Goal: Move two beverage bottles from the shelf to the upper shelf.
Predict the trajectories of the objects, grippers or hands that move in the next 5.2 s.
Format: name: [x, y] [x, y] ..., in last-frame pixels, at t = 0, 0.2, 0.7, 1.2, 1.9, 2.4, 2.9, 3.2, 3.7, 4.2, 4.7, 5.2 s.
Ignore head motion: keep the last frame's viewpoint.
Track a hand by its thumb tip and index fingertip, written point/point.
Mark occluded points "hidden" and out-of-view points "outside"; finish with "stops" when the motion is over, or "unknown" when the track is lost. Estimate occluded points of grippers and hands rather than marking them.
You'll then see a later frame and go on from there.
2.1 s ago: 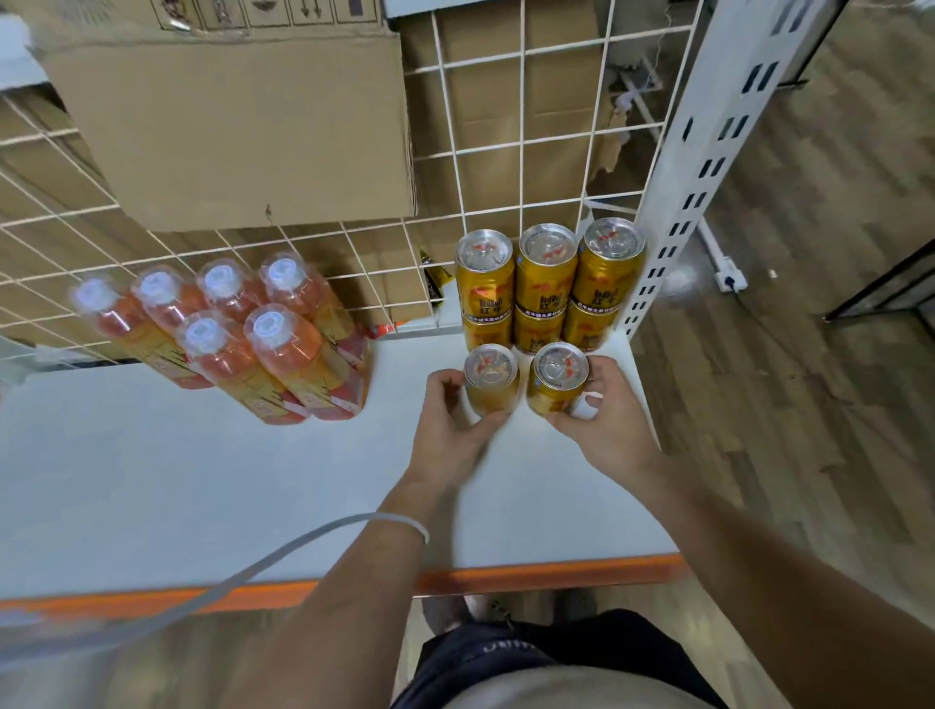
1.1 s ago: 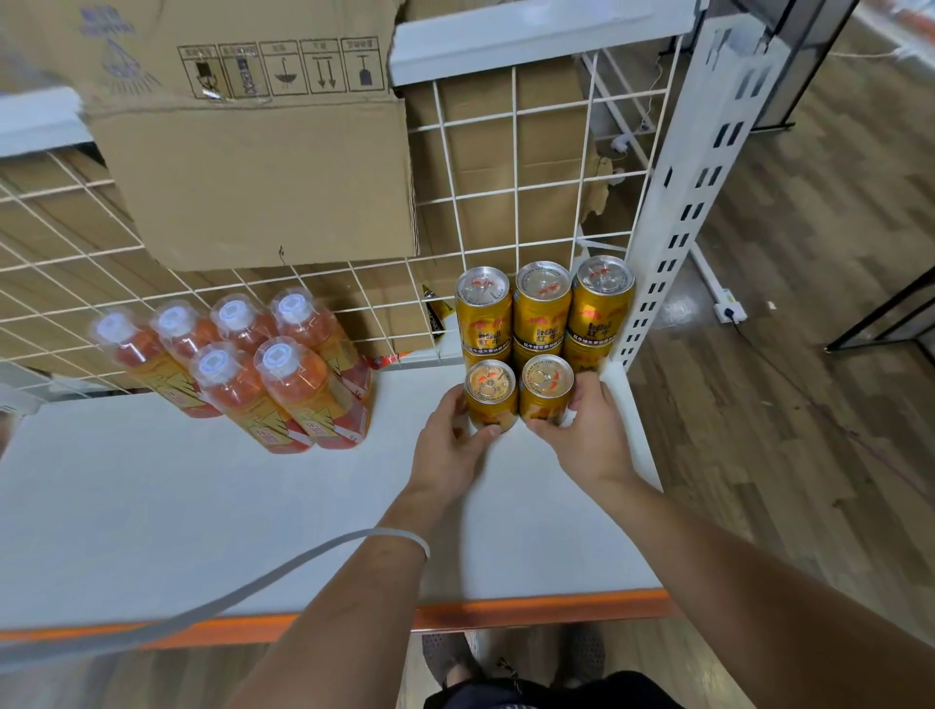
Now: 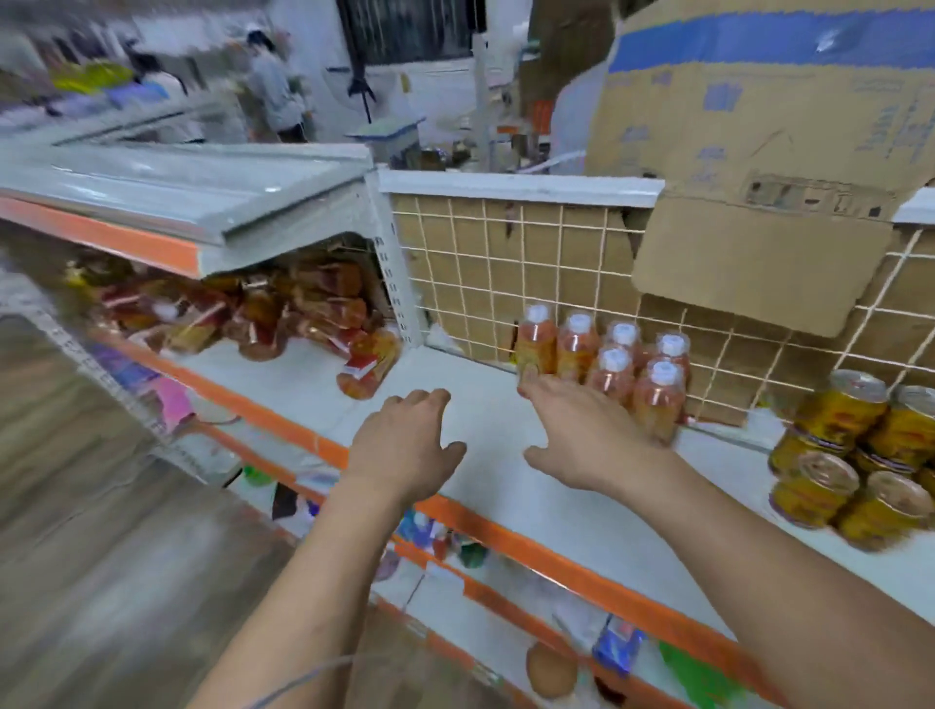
orange tea bottle with white cap: [202, 325] [202, 325] [202, 325] [202, 325] [202, 325] [201, 314] [158, 313] [166, 319] [194, 325] [187, 320] [270, 374] [341, 371]
orange tea bottle with white cap: [260, 319] [260, 319] [260, 319] [260, 319] [260, 319] [243, 329] [222, 324] [228, 329] [230, 340] [237, 347] [331, 410] [400, 430]
left hand: [464, 436]/[446, 394] [356, 427]/[345, 388] [268, 395]/[260, 375] [126, 362]/[121, 347] [181, 345]/[173, 330] [186, 339]/[189, 333] [153, 317]/[156, 302] [177, 319]/[179, 294] [194, 341]/[207, 316] [183, 335]/[215, 320] [269, 410]/[298, 372] [346, 413]/[364, 369]
right hand: [523, 446]/[524, 394] [421, 445]/[427, 394] [326, 396]/[327, 360] [195, 373]/[219, 338] [233, 329]/[279, 311] [225, 337]/[255, 343] [207, 329]/[237, 333] [213, 338]/[246, 332] [212, 353]/[244, 342] [226, 358]/[255, 349] [319, 427]/[352, 409] [376, 442]/[433, 429]

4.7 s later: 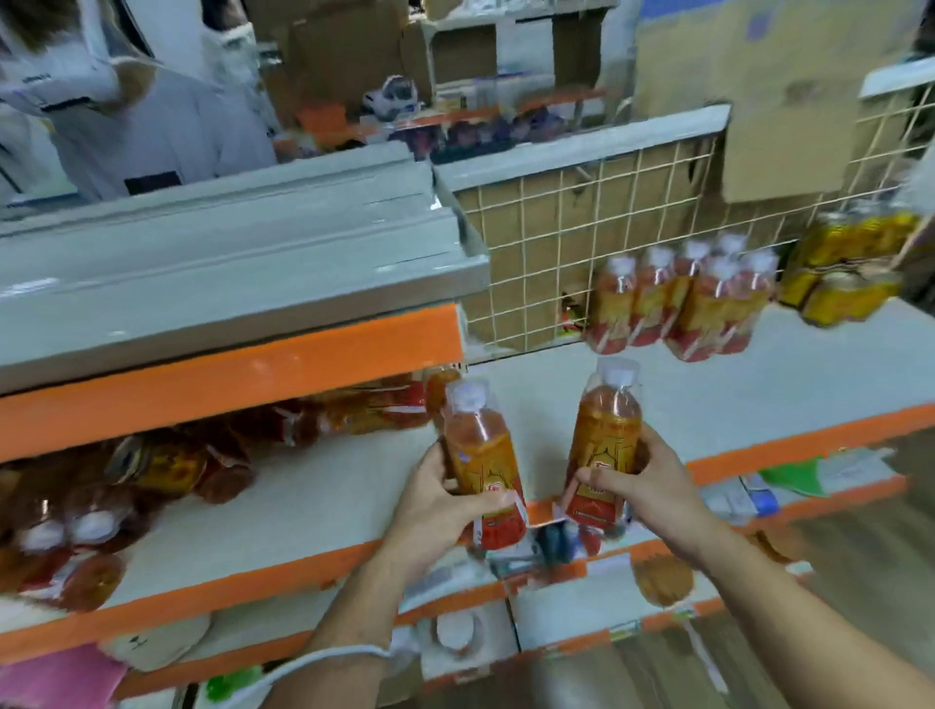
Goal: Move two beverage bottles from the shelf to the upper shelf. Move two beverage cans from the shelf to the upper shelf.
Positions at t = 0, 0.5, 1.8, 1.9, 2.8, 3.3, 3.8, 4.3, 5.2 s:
orange tea bottle with white cap: [484, 465] [591, 398] [632, 333] stops
orange tea bottle with white cap: [603, 446] [700, 410] [670, 324] stops
gold beverage can: [158, 465] [158, 465] [158, 465] [158, 465] [158, 465] [158, 465] [158, 465] [143, 461] outside
left hand: [511, 507]/[483, 448] [611, 440]/[592, 384] [662, 355]/[621, 335] [653, 358]/[622, 338] [542, 389]/[520, 377] [274, 551]/[237, 526] [118, 580]/[79, 563] outside outside
right hand: [583, 478]/[598, 436] [670, 442]/[697, 395] [672, 353]/[682, 330] [673, 350]/[689, 335] [580, 389]/[579, 373] [335, 517]/[338, 462] [222, 520]/[208, 460] [95, 513]/[140, 451] outside

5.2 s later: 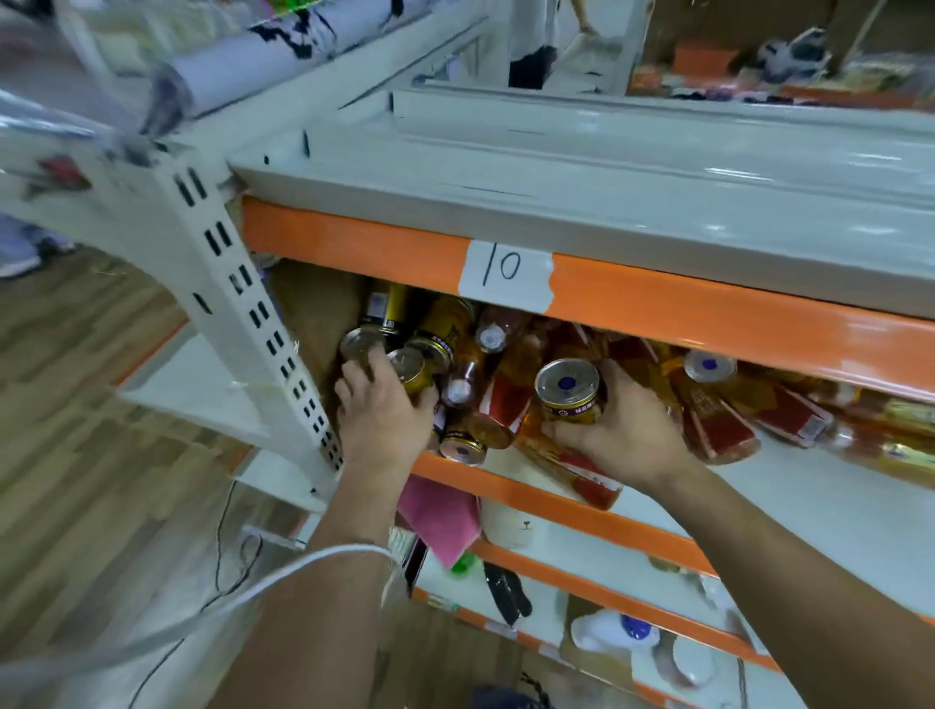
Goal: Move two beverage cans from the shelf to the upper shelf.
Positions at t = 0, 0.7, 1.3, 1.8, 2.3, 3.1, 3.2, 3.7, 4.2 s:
gold beverage can: [409, 373] [514, 377] outside outside outside outside outside outside outside
gold beverage can: [570, 398] [624, 406] outside outside outside hidden outside outside outside
left hand: [431, 390]/[380, 349] [547, 400]/[494, 350] outside outside outside outside outside outside outside
right hand: [548, 427]/[576, 384] [590, 418]/[624, 369] outside outside outside unknown

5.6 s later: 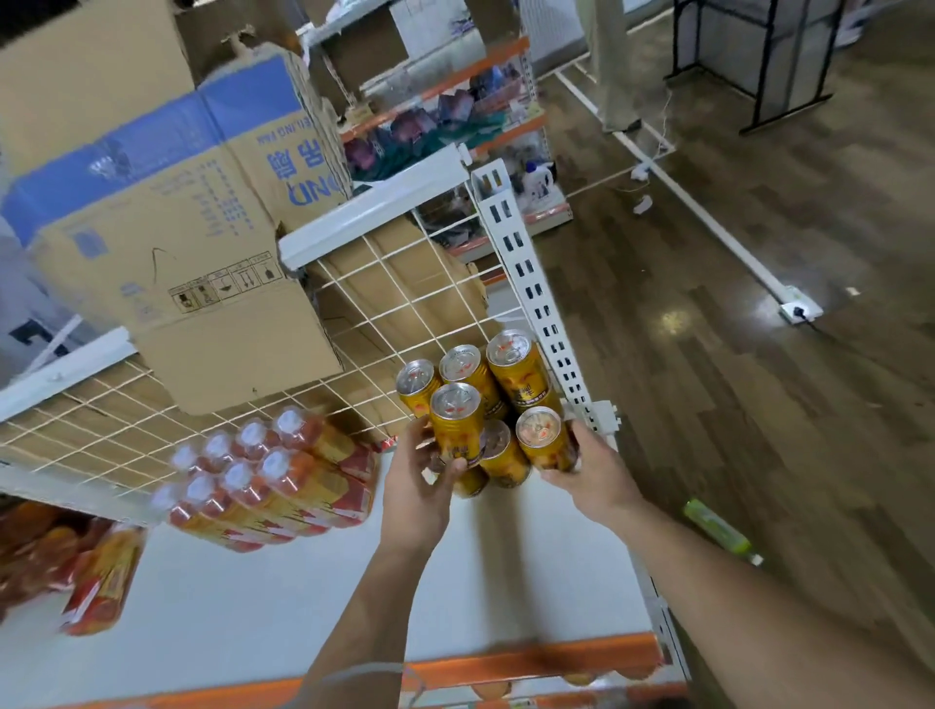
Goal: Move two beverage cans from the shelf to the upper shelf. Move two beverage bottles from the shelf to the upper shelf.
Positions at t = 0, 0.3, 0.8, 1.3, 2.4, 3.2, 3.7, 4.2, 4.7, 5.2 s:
gold beverage can: [457, 421] [445, 424] [419, 436] [426, 434] [413, 441] stops
left hand: [463, 461]/[441, 421] [474, 448]/[442, 414] [449, 451]/[409, 425] [446, 469]/[417, 425] [260, 553]/[253, 521] outside outside outside outside outside
right hand: [540, 473]/[549, 430] [539, 472]/[551, 421] [537, 472]/[549, 435] [539, 473]/[553, 426] [332, 513]/[348, 463] outside outside outside outside outside

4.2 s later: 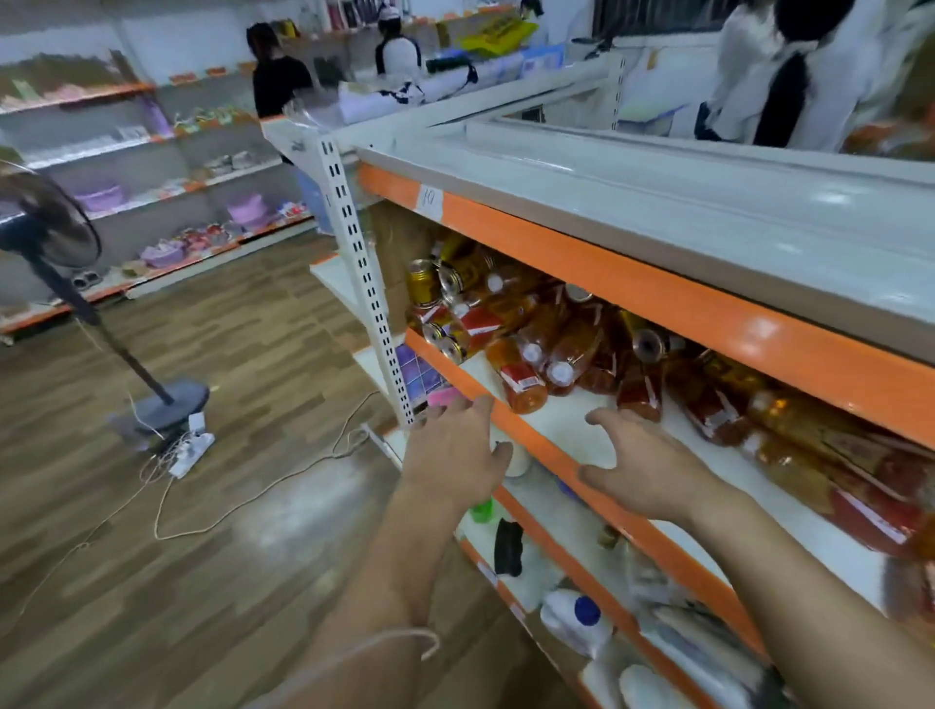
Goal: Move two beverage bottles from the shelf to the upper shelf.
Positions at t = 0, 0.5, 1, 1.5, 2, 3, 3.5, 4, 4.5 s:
orange tea bottle with white cap: [489, 322] [489, 322] [496, 311] [471, 312] [474, 313] [910, 634] outside outside outside
orange tea bottle with white cap: [516, 374] [516, 374] [516, 374] [488, 377] [513, 355] outside outside hidden outside
left hand: [507, 441]/[490, 407] [467, 357]/[458, 334] [492, 334]/[488, 303] [477, 302]/[474, 299] [457, 301]/[471, 317] [873, 687]/[902, 631] outside outside outside
right hand: [576, 467]/[586, 413] [507, 373]/[517, 344] [505, 381]/[521, 352] [470, 355]/[491, 358] [505, 341]/[512, 352] outside outside unknown

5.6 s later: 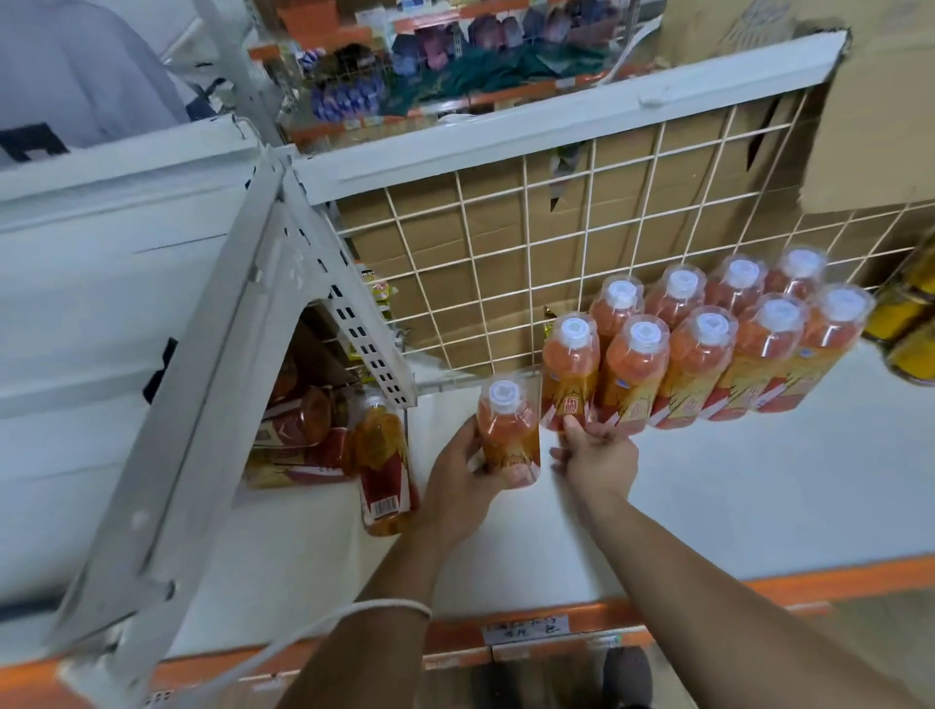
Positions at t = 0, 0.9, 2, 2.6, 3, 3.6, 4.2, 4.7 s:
orange tea bottle with white cap: [508, 433] [518, 423] [570, 390] [570, 390] hidden hidden hidden hidden
orange tea bottle with white cap: [570, 373] [554, 334] [554, 334] [554, 334] hidden hidden hidden hidden
left hand: [531, 474]/[507, 422] [542, 463]/[516, 409] [563, 435]/[525, 387] [164, 700]/[119, 640] outside outside outside outside
right hand: [567, 420]/[572, 434] [571, 435]/[571, 428] [610, 458]/[596, 426] [261, 672]/[250, 588] outside outside outside outside

